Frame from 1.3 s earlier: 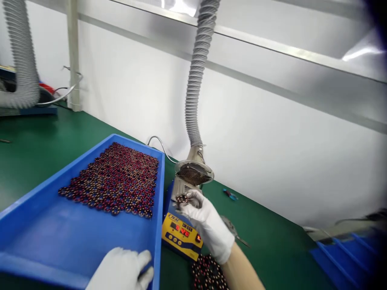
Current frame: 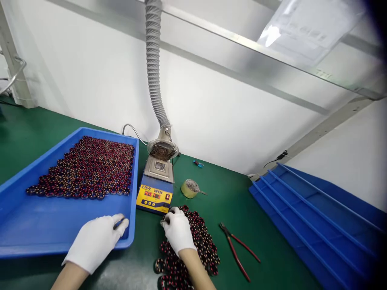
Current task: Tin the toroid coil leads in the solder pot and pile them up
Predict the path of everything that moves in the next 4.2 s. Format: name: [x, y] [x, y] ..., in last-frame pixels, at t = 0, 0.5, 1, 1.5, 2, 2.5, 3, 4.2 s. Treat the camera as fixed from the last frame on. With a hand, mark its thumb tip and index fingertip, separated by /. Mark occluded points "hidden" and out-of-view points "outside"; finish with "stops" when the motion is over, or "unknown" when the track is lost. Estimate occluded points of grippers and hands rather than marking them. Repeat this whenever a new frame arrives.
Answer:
toroid coil with red and copper windings: [167, 219] [188, 208] [181, 195] [182, 198] [180, 193] [179, 196] [173, 197] [171, 194]
left hand: [115, 226]/[125, 220] [175, 214]/[188, 190] [181, 197]/[181, 187] [181, 198]/[180, 192] [173, 197]/[181, 189] [173, 204]/[180, 181] [162, 190]/[165, 183] [166, 179]/[169, 180]
right hand: [165, 221]/[165, 223] [206, 213]/[191, 198] [186, 195]/[179, 185] [201, 188]/[192, 189] [176, 197]/[176, 188] [185, 192]/[177, 185] [176, 195]/[173, 189] [168, 203]/[176, 202]

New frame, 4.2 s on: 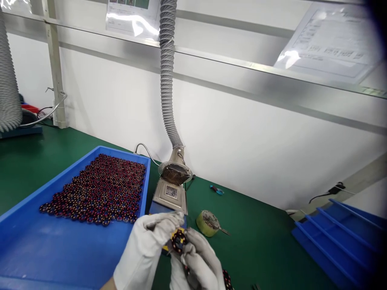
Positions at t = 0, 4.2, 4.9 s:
toroid coil with red and copper windings: [178, 239] [172, 189] [175, 185]
right hand: [176, 250]/[184, 253] [178, 193]/[174, 194] [173, 186]/[175, 182]

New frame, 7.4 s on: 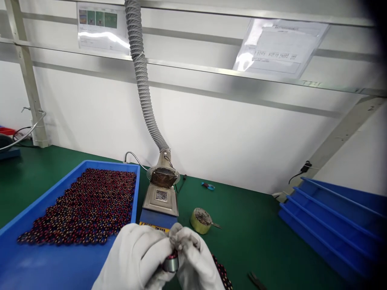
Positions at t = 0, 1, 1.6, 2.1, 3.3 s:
toroid coil with red and copper windings: [171, 261] [162, 246] [160, 249] [163, 249] [163, 248]
left hand: [172, 265]/[172, 246] [150, 245]/[156, 242] [150, 234]/[154, 238] [142, 225]/[146, 225] [155, 240]/[159, 235]
right hand: [187, 238]/[181, 248] [166, 241]/[161, 234] [165, 242]/[161, 234] [172, 252]/[164, 235] [162, 253]/[166, 258]

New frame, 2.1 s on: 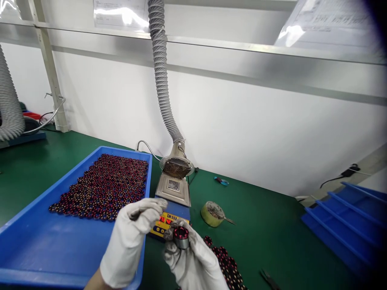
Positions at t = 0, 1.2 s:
left hand: [160, 212]/[164, 212] [173, 227]/[177, 223]
right hand: [191, 241]/[181, 223] [179, 240]/[185, 246]

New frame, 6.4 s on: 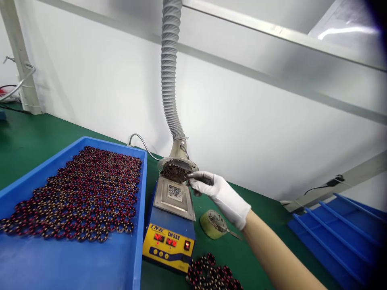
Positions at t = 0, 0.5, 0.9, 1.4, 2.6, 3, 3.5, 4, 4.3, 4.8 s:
toroid coil with red and copper windings: [195, 184] [141, 228] [105, 256] hidden hidden hidden hidden hidden hidden hidden
right hand: [189, 181]/[187, 178] [140, 238]/[146, 215] [105, 261]/[103, 260] [159, 289]/[156, 287] outside/[230, 283] outside outside/[223, 275] outside/[200, 262] [196, 289]/[194, 257] outside/[196, 270]

